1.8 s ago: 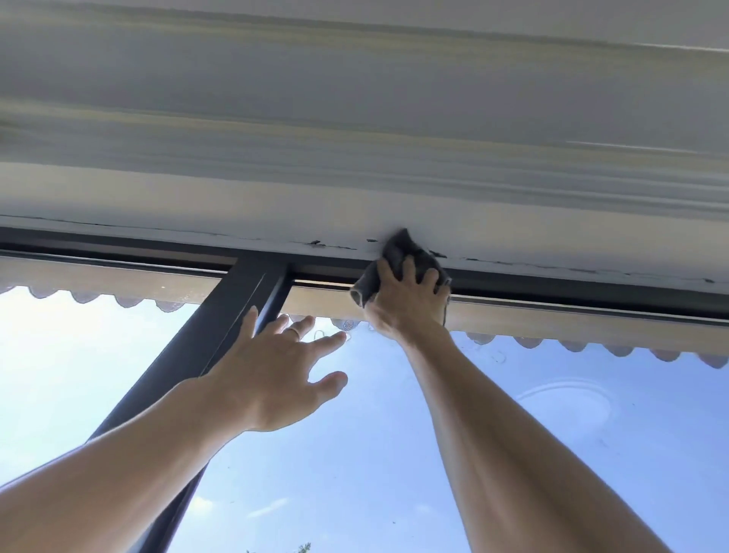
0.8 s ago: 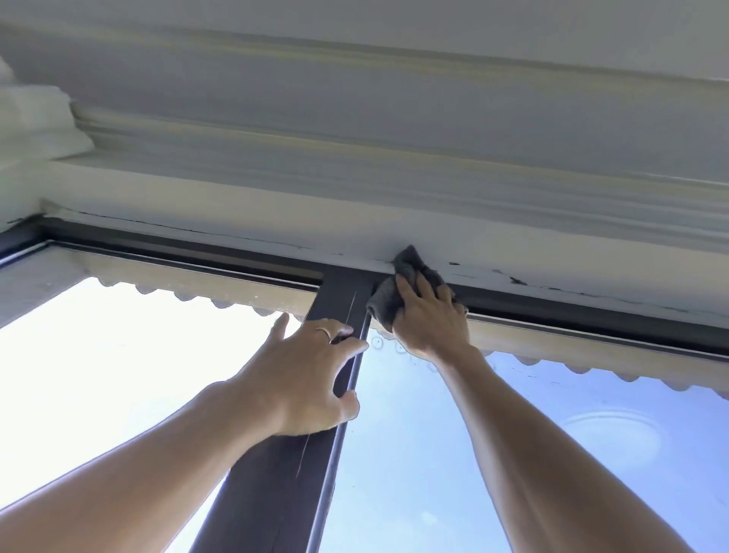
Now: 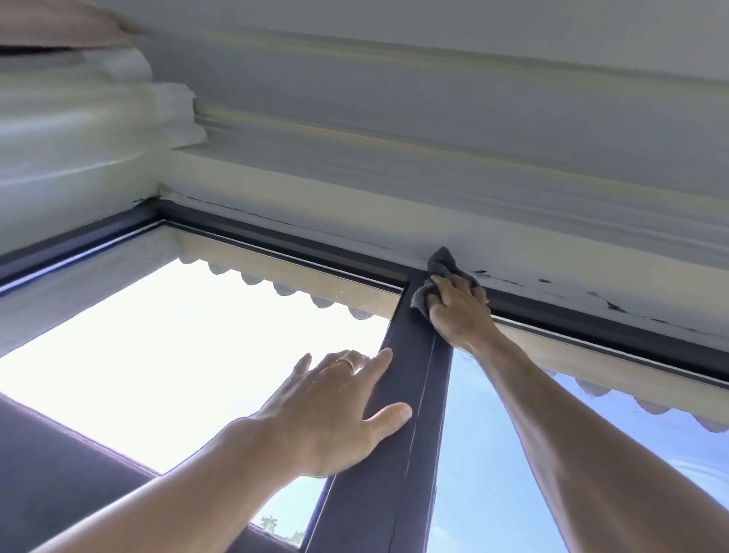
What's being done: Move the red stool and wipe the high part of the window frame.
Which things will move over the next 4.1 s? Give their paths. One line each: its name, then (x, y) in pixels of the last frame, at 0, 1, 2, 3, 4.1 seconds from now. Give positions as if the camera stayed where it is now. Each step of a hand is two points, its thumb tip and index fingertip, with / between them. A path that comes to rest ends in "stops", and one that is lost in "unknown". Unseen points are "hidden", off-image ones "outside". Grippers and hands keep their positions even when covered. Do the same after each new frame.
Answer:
dark gray rag: (441, 277) (397, 296) (382, 333) (343, 455) (430, 275)
left hand: (404, 399)/(392, 336) (391, 412)/(380, 350) (284, 469)/(313, 392) (258, 477)/(283, 413) (381, 422)/(376, 381)
right hand: (428, 292)/(427, 275) (395, 303)/(398, 319) (375, 344)/(369, 349) (338, 488)/(336, 475) (410, 288)/(411, 271)

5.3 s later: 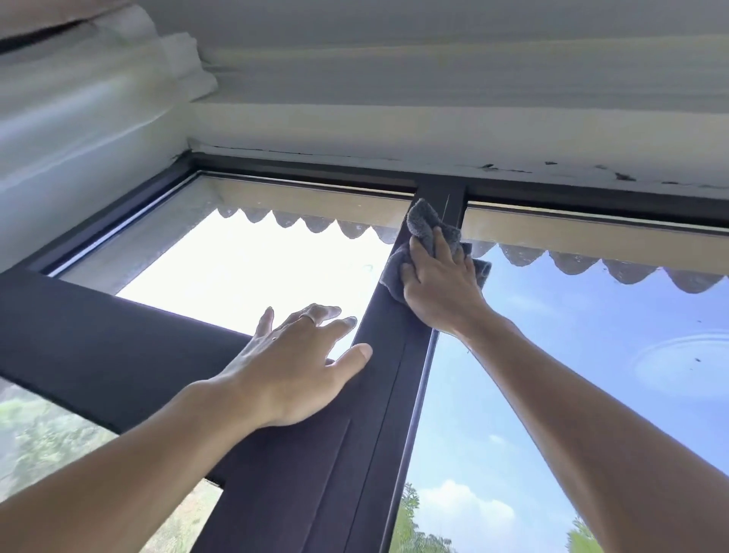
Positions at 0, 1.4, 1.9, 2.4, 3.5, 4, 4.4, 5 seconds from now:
dark gray rag: (431, 249) (397, 423) (372, 517) (362, 490) outside outside outside outside
left hand: (365, 341)/(362, 316) (302, 546)/(302, 398) outside/(273, 481) outside/(241, 543) outside outside outside unknown
right hand: (407, 257)/(414, 229) (353, 487)/(358, 404) outside/(337, 477) outside/(342, 447) outside outside outside outside

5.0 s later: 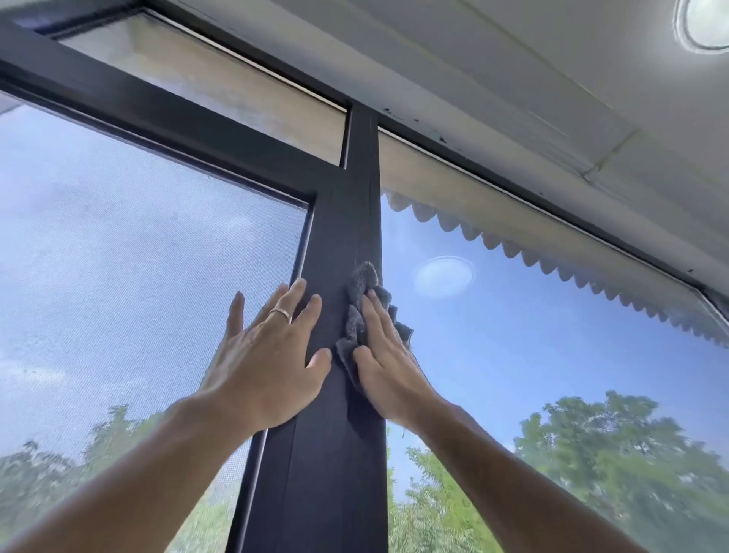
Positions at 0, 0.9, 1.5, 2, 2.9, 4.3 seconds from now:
dark gray rag: (367, 314) (365, 401) (367, 368) (375, 532) outside outside
left hand: (329, 335)/(316, 278) (335, 437)/(318, 347) (336, 428)/(316, 341) outside/(272, 467) outside unknown
right hand: (356, 346)/(360, 291) (356, 446)/(357, 364) (351, 407)/(363, 339) outside/(360, 492) outside unknown

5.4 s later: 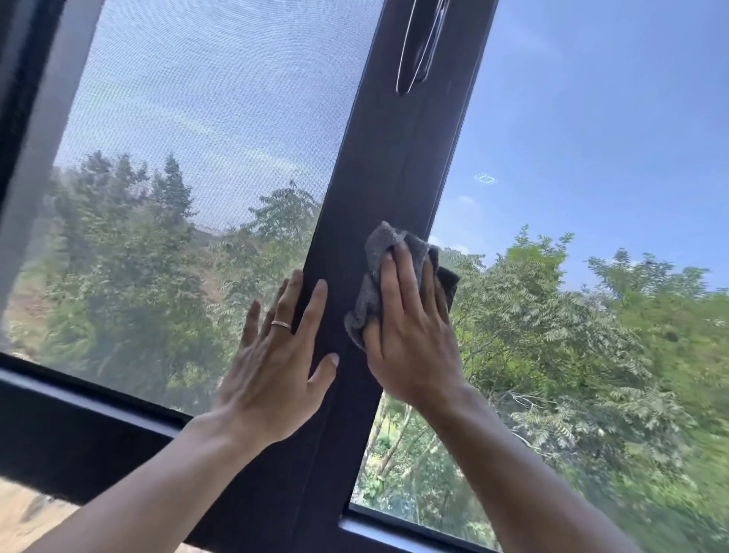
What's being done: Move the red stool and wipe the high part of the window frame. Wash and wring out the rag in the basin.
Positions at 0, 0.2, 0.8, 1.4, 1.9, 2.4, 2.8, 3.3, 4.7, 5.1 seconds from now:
dark gray rag: (396, 274) (379, 325) (355, 403) (342, 456) (335, 538) outside outside hidden hidden hidden
left hand: (337, 353)/(318, 275) (326, 370)/(311, 292) (296, 460)/(298, 378) (274, 528)/(288, 443) outside/(276, 481) outside/(295, 512) outside unknown
right hand: (370, 312)/(389, 255) (349, 366)/(373, 308) (333, 444)/(353, 380) (321, 507)/(339, 434) outside/(303, 525) outside/(353, 552) outside unknown

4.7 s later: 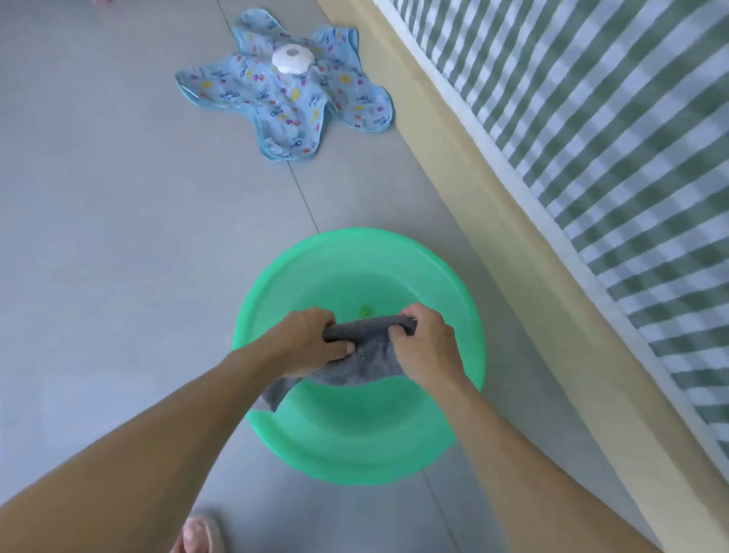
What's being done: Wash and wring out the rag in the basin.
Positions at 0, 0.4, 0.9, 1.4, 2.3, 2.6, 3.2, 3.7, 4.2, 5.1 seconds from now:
dark gray rag: (359, 353) (355, 322) (359, 321) (365, 322) (357, 329) (354, 304) (355, 310) (340, 302) (354, 315) (358, 327)
left hand: (350, 342)/(330, 337) (345, 326)/(341, 302) (348, 326)/(339, 311) (356, 310)/(348, 321) (349, 342)/(343, 303) (375, 327)/(353, 292) (350, 316)/(329, 299) (339, 331)/(335, 313) (346, 317)/(348, 311) (353, 352)/(349, 344)
right hand: (393, 326)/(393, 322) (364, 324)/(369, 304) (370, 325)/(376, 315) (379, 290)/(387, 300) (368, 339)/(362, 311) (341, 289)/(357, 281) (355, 330)/(365, 332) (344, 340)/(360, 285) (369, 313)/(364, 296) (369, 323)/(365, 311)

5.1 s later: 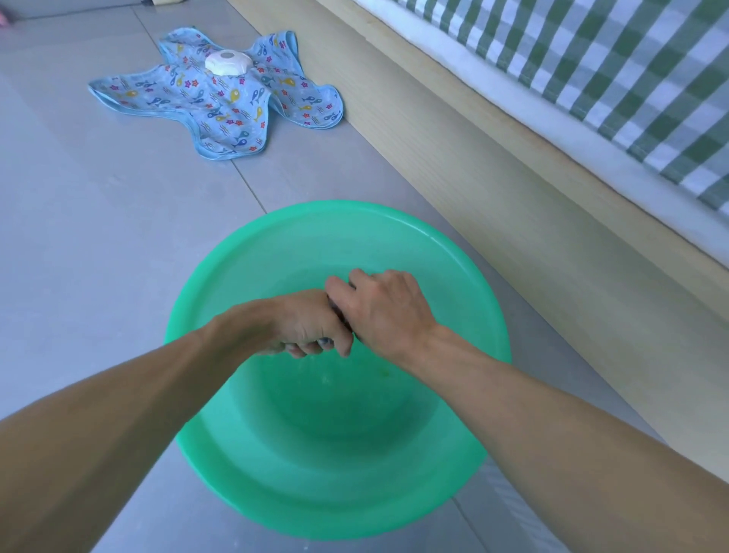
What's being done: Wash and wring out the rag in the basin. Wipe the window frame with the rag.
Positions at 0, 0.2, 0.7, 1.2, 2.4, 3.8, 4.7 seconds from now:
dark gray rag: (341, 316) (345, 303) (338, 294) (336, 310) hidden hidden hidden
left hand: (339, 351)/(332, 333) (343, 297)/(335, 294) (326, 287)/(322, 286) (331, 315)/(323, 292) unknown
right hand: (353, 312)/(346, 294) (350, 282)/(346, 272) (352, 297)/(345, 290) (345, 309)/(340, 289) unknown

